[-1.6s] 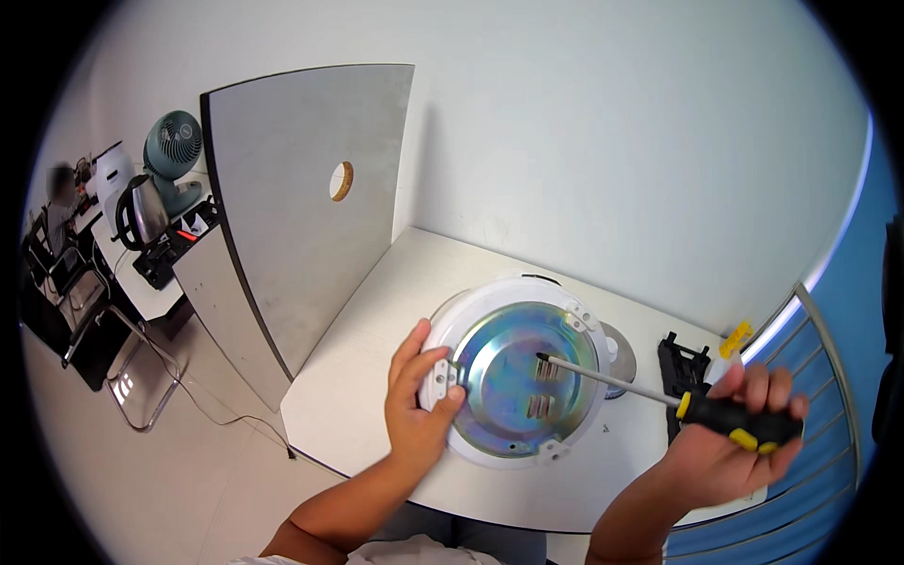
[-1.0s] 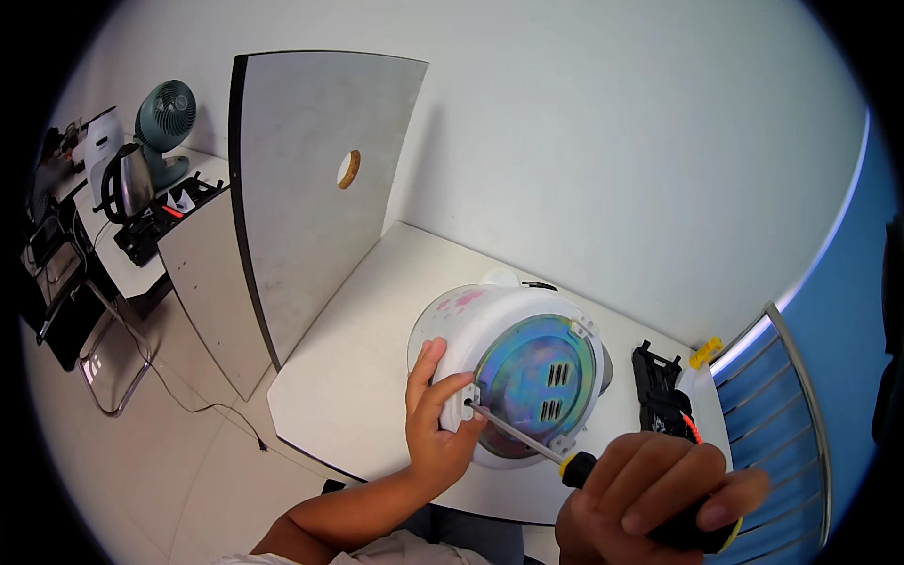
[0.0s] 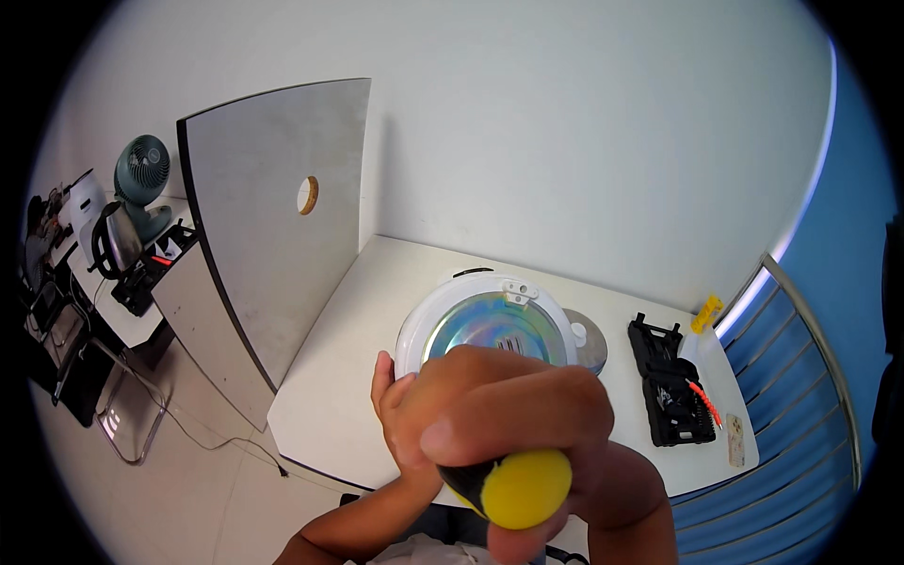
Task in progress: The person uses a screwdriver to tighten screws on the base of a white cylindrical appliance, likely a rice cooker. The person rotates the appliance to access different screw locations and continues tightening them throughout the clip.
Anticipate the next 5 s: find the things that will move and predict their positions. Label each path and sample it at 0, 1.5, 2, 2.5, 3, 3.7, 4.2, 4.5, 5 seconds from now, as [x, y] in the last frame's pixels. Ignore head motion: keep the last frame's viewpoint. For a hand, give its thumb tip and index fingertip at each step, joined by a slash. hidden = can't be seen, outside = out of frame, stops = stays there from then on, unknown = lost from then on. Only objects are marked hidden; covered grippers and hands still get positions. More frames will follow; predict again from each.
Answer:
black and yellow screwdriver: [501, 477] [572, 299] [579, 320] [544, 297] [582, 328] [541, 303] [530, 290] [565, 309] [569, 325]
white rice cooker with iridescent metal base: [483, 339] [450, 387] stops
left hand: [458, 405]/[427, 378] [464, 484]/[461, 458] [461, 483]/[467, 476] [460, 479]/[468, 466] [457, 472]/[468, 467] stops
right hand: [453, 550]/[404, 442] [645, 237]/[576, 230] [635, 264]/[616, 252] [602, 223]/[563, 231] [656, 253]/[619, 252] [594, 252]/[571, 253] [583, 261]/[530, 227] [625, 248]/[560, 235] [637, 288]/[574, 255]

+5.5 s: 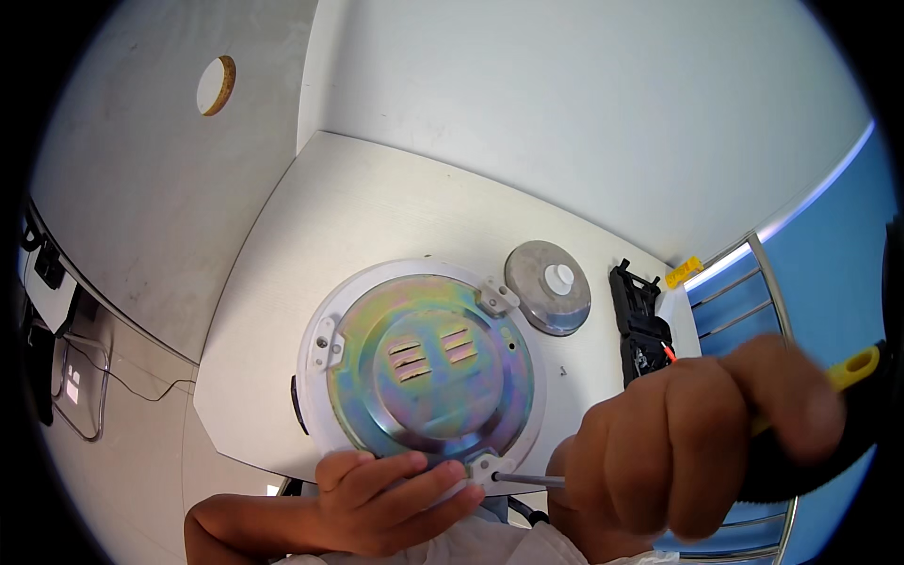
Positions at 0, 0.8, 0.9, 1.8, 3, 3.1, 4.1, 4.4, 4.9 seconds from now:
black and yellow screwdriver: [734, 459] [727, 444] [725, 447] [716, 443] [721, 460] [721, 458] [736, 437] [757, 375] [750, 436]
left hand: [434, 497]/[455, 502] [441, 494]/[475, 499] [441, 494]/[476, 499] [439, 501]/[471, 496] [453, 494]/[480, 487] [453, 494]/[480, 487] [489, 525]/[510, 474] [711, 476]/[669, 408] [705, 493]/[679, 412]
right hand: [838, 393]/[823, 426] [821, 380]/[803, 347] [826, 374]/[807, 336] [825, 378]/[792, 402] [823, 425]/[856, 249] [824, 427]/[857, 267] [800, 445]/[836, 236] [779, 374]/[792, 221] unknown

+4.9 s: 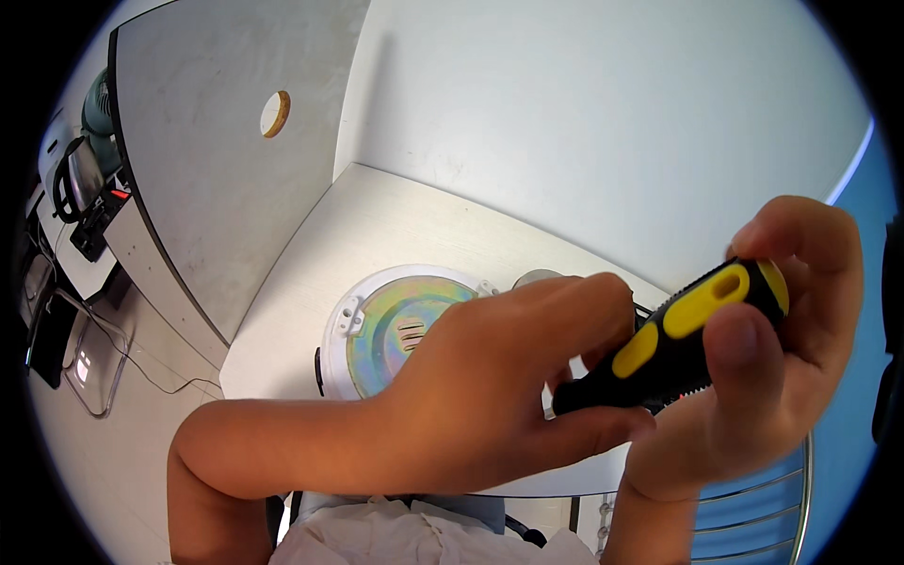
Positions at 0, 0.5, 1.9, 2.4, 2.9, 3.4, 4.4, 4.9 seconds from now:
black and yellow screwdriver: [657, 350] [664, 346] [672, 339] [672, 358] [653, 342] [669, 368] [659, 334] [649, 341]
left hand: [640, 423]/[608, 352] [672, 421]/[615, 352] [701, 366]/[663, 360] [706, 414]/[662, 368] [694, 397]/[633, 364] [714, 435]/[655, 340] [689, 393]/[623, 382] [669, 415]/[642, 341]
right hand: [733, 305]/[747, 232] [747, 333]/[713, 269] [726, 349]/[709, 264] [715, 348]/[710, 297] [710, 279]/[709, 289] [719, 291]/[726, 309] [711, 317]/[723, 245] [754, 388]/[720, 151]

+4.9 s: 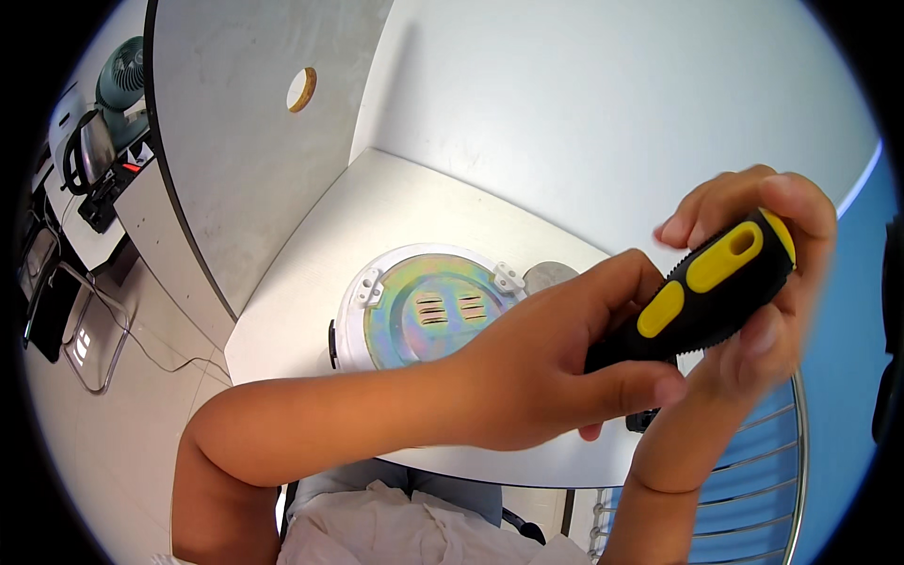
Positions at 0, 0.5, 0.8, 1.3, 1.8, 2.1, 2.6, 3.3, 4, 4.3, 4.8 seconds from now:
black and yellow screwdriver: [678, 308] [672, 347] [670, 351] [648, 332] [691, 391] [673, 380] [651, 353] [659, 345] [658, 353] [655, 346] [651, 340]
left hand: [696, 380]/[663, 319] [458, 438]/[469, 417] [445, 441]/[467, 440] [451, 439]/[472, 443] [450, 443]/[471, 445] [447, 445]/[468, 447] [443, 446]/[465, 448] [445, 443]/[467, 445] [451, 444]/[468, 441] [449, 443]/[467, 443] [447, 447]/[466, 449]
right hand: [779, 339]/[740, 139] [776, 331]/[778, 195] [774, 329]/[768, 190] [773, 233]/[728, 139] [799, 288]/[814, 297] [778, 285]/[788, 324] [767, 287]/[763, 267] [776, 301]/[761, 167] [775, 301]/[761, 174] [778, 305]/[726, 184] [771, 277]/[721, 176]

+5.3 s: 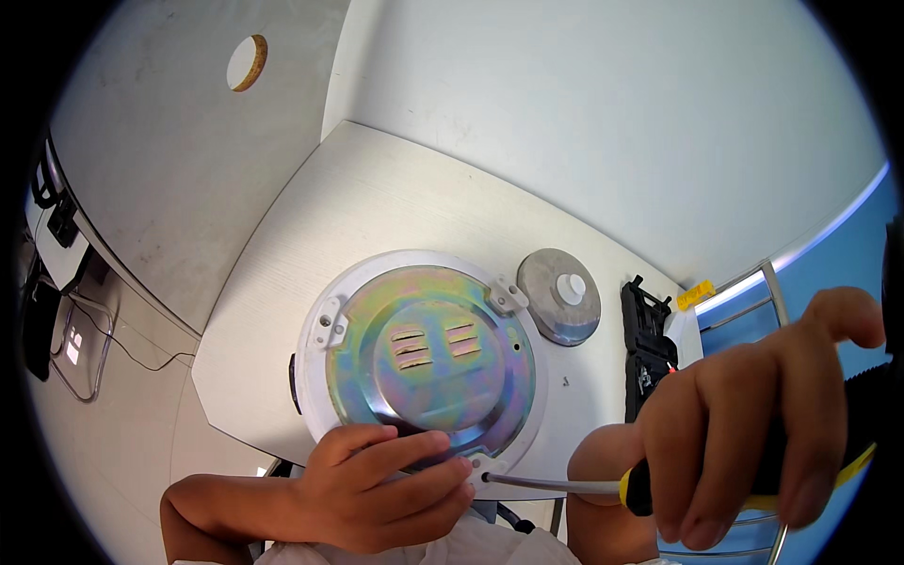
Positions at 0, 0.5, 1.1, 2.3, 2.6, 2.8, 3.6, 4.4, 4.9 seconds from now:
black and yellow screwdriver: [706, 477] [698, 477] [656, 504] [604, 497] [598, 494] [603, 488] [644, 511] [644, 520] [700, 499]

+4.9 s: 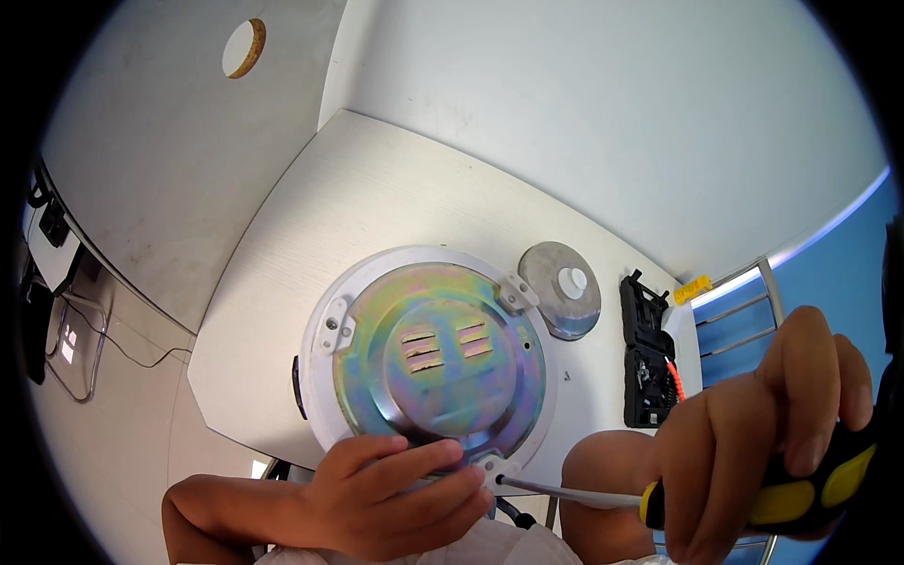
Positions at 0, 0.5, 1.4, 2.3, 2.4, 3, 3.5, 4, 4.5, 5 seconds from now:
black and yellow screwdriver: [720, 501] [723, 478] [744, 505] [748, 467] [744, 466] [737, 492] [742, 481] [755, 436] [768, 466] [746, 414]
white rice cooker with iridescent metal base: [429, 360] [429, 362] [432, 367] [510, 525] stops
left hand: [447, 497]/[486, 502] [448, 497]/[484, 501] [442, 497]/[475, 495] [719, 502]/[652, 453] [746, 522]/[691, 454] [818, 513]/[773, 410] [834, 488]/[762, 401] [787, 448]/[740, 407] [770, 467]/[738, 405] [740, 438]/[680, 407]
right hand: [839, 472]/[864, 397] [804, 468]/[829, 368] [848, 440]/[850, 461] unknown

